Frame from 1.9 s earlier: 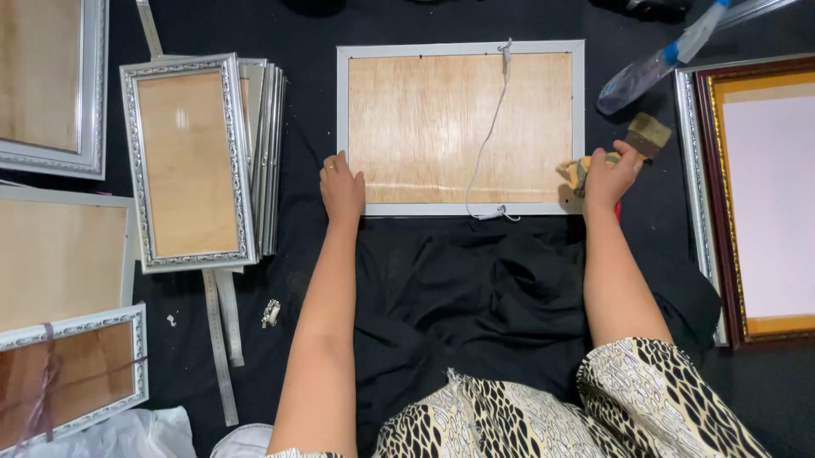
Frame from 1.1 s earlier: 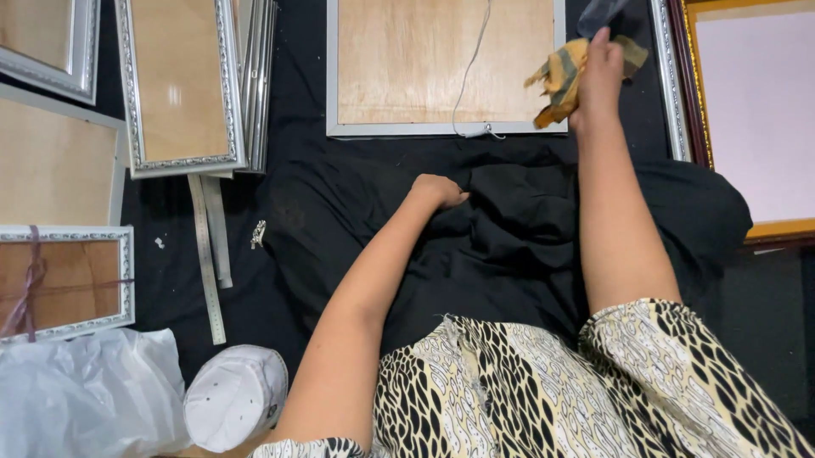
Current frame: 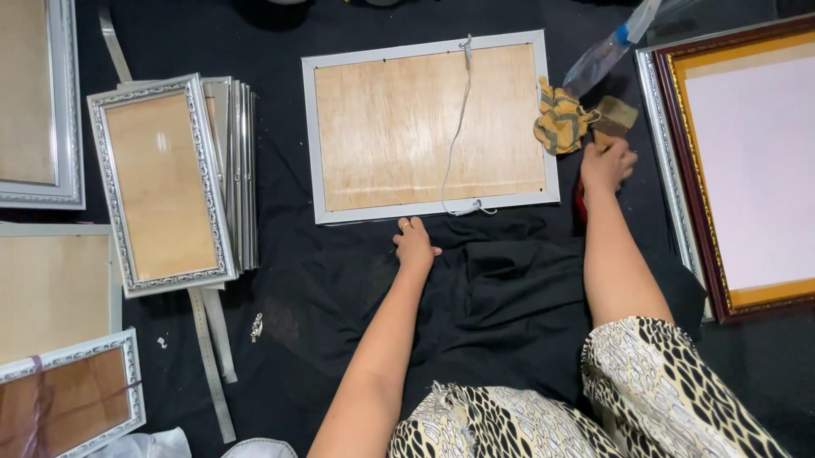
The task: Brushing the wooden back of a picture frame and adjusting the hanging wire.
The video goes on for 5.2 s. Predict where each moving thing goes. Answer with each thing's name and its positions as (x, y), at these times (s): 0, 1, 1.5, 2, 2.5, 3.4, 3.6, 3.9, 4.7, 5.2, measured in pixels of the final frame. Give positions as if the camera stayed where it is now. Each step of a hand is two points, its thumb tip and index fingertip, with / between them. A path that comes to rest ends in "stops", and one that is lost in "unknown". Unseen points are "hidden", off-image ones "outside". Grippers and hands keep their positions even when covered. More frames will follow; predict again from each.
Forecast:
paintbrush with red-tipped wooden handle: (609, 130) (569, 136) (495, 180) (557, 126) (574, 137) (485, 171) (521, 172) (361, 204) (452, 157) (331, 182)
gray hanging wire: (458, 127) (458, 127) (458, 127) (458, 127) (458, 127) (458, 127) (458, 127) (458, 127) (456, 103) (368, 37)
left hand: (439, 249)/(418, 230) (438, 247)/(417, 228) (440, 245)/(419, 226) (440, 245)/(419, 226) (439, 244)/(418, 225) (344, 190)/(317, 193) (339, 188)/(314, 193) (318, 184)/(315, 198) (306, 173)/(280, 174) (311, 173)/(279, 176)
right hand: (591, 147)/(607, 144) (594, 119)/(596, 130) (492, 164)/(507, 167) (574, 119)/(576, 122) (582, 116)/(592, 127) (492, 161)/(499, 163) (511, 166)/(524, 174) (345, 216)/(355, 213) (438, 175)/(450, 168) (336, 161)/(335, 165)

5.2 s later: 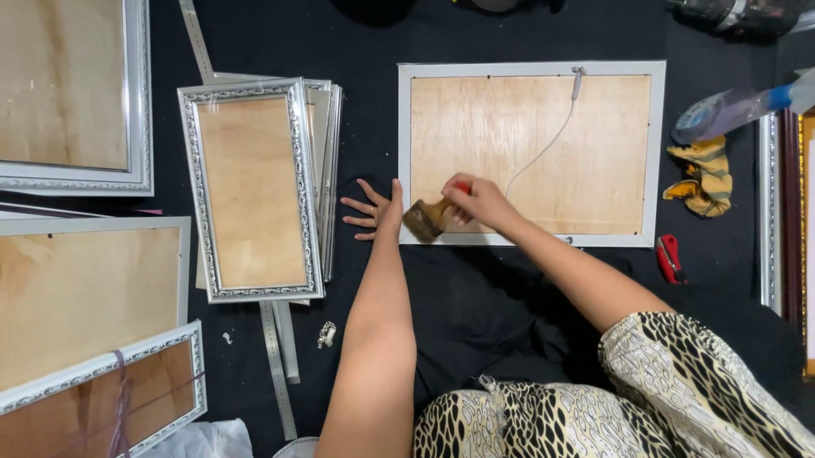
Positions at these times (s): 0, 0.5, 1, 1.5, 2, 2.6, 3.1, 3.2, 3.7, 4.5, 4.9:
paintbrush with red-tipped wooden handle: (437, 212) (436, 207) (440, 53) (569, 80) (568, 102) (686, 65) (669, 143) (667, 181) (579, 211) (684, 191) (562, 156)
gray hanging wire: (541, 153) (541, 153) (541, 153) (541, 153) (541, 153) (541, 153) (541, 153) (541, 153) (605, 166) (640, 169) (586, 123)
left hand: (391, 182)/(357, 182) (395, 178)/(357, 182) (422, 186)/(355, 179) (421, 182)/(353, 177) (420, 183)/(353, 176) (419, 185)/(352, 177) (420, 183)/(354, 175) (421, 182)/(354, 175) (382, 178)/(351, 179) (409, 178)/(352, 178) (390, 183)/(351, 181)
right hand: (446, 191)/(441, 193) (446, 205)/(445, 206) (445, 55)/(446, 59) (561, 91)/(568, 78) (574, 129)/(573, 111) (698, 73)/(701, 64) (683, 141)/(683, 141) (680, 180)/(681, 179) (574, 217)/(582, 219) (701, 191)/(710, 194) (550, 167)/(562, 160)

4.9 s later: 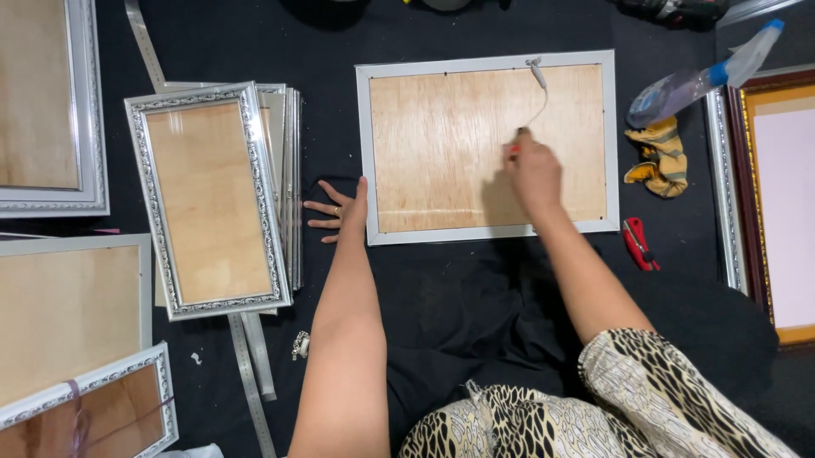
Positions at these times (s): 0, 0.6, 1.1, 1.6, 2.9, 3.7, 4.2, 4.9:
paintbrush with red-tipped wooden handle: (520, 141) (455, 121) (625, 84) (353, 92) (636, 45) (620, 229) (600, 42) (584, 237)
gray hanging wire: (540, 108) (472, 159) (561, 138) stops
left hand: (358, 183)/(318, 183) (354, 181)/(317, 187) (359, 174)/(320, 185) (361, 174)/(322, 184) (367, 172)/(322, 183) (376, 172)/(322, 182) stops
right hand: (509, 153)/(520, 144) (475, 108)/(473, 109) (629, 80)/(635, 84) (359, 94)/(361, 91) (648, 34)/(650, 36) (652, 227)/(635, 220) (614, 42)/(617, 30) (602, 239)/(594, 230)

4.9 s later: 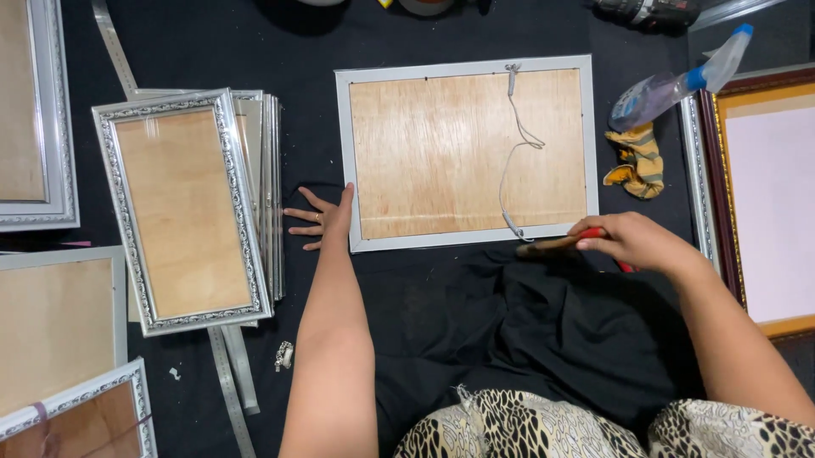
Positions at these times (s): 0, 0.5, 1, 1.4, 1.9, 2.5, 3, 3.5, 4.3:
paintbrush with red-tipped wooden handle: (558, 243) (480, 129) (454, 153) (433, 168) (404, 139) (393, 96) (367, 230) (362, 96) (599, 77)
gray hanging wire: (534, 145) (534, 145) (534, 145) (534, 145) (534, 145) (534, 145) (534, 145) (534, 145) (546, 134)
left hand: (352, 184)/(299, 189) (357, 185)/(302, 190) (355, 182)/(301, 188) (356, 184)/(302, 190) (351, 184)/(302, 190) (340, 181)/(305, 193) stops
right hand: (574, 246)/(567, 236) (502, 111)/(504, 104) (466, 176)/(466, 160) (438, 153)/(445, 153) (414, 156)/(417, 147) (403, 87)/(416, 91) (381, 237)/(384, 227) (367, 86)/(379, 89) (629, 57)/(633, 66)

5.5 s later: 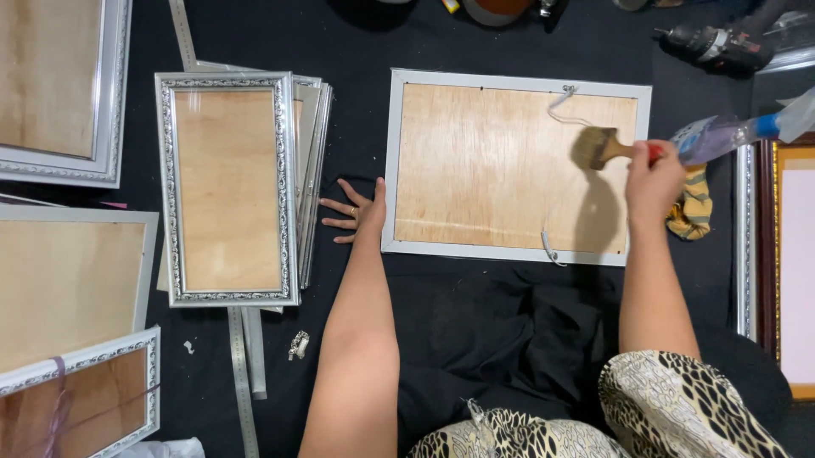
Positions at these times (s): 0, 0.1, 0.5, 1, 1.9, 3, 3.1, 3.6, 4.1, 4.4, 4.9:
paintbrush with red-tipped wooden handle: (611, 149) (662, 162) (517, 169) (467, 193) (401, 236) (404, 266) (426, 255) (661, 250) (637, 239) (661, 204) (646, 154)
gray hanging wire: (568, 121) (631, 170) (524, 134) (618, 179) stops
right hand: (639, 143)/(641, 146) (679, 157)/(684, 160) (513, 180)/(521, 178) (485, 194)/(484, 187) (401, 257)/(404, 242) (410, 277)/(410, 266) (438, 266)/(438, 253) (669, 254)/(673, 255) (666, 240)/(662, 242) (666, 211)/(669, 206) (652, 164)/(655, 157)

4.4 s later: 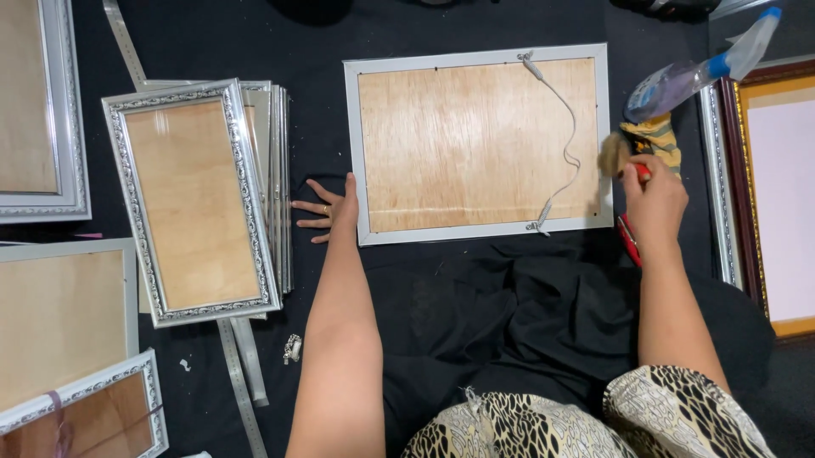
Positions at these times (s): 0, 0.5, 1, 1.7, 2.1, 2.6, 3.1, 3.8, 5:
paintbrush with red-tipped wooden handle: (624, 160) (603, 112) (582, 78) (610, 71) (600, 140) (607, 247) (557, 243) (447, 248) (602, 147)
gray hanging wire: (569, 148) (569, 148) (569, 148) (569, 148) (593, 146) (571, 152) stops
right hand: (630, 167)/(633, 162) (610, 121)/(613, 114) (592, 87)/(593, 78) (616, 78)/(620, 69) (608, 165)/(611, 146) (635, 255)/(624, 245) (563, 240)/(569, 238) (463, 264)/(461, 246) (596, 158)/(609, 147)

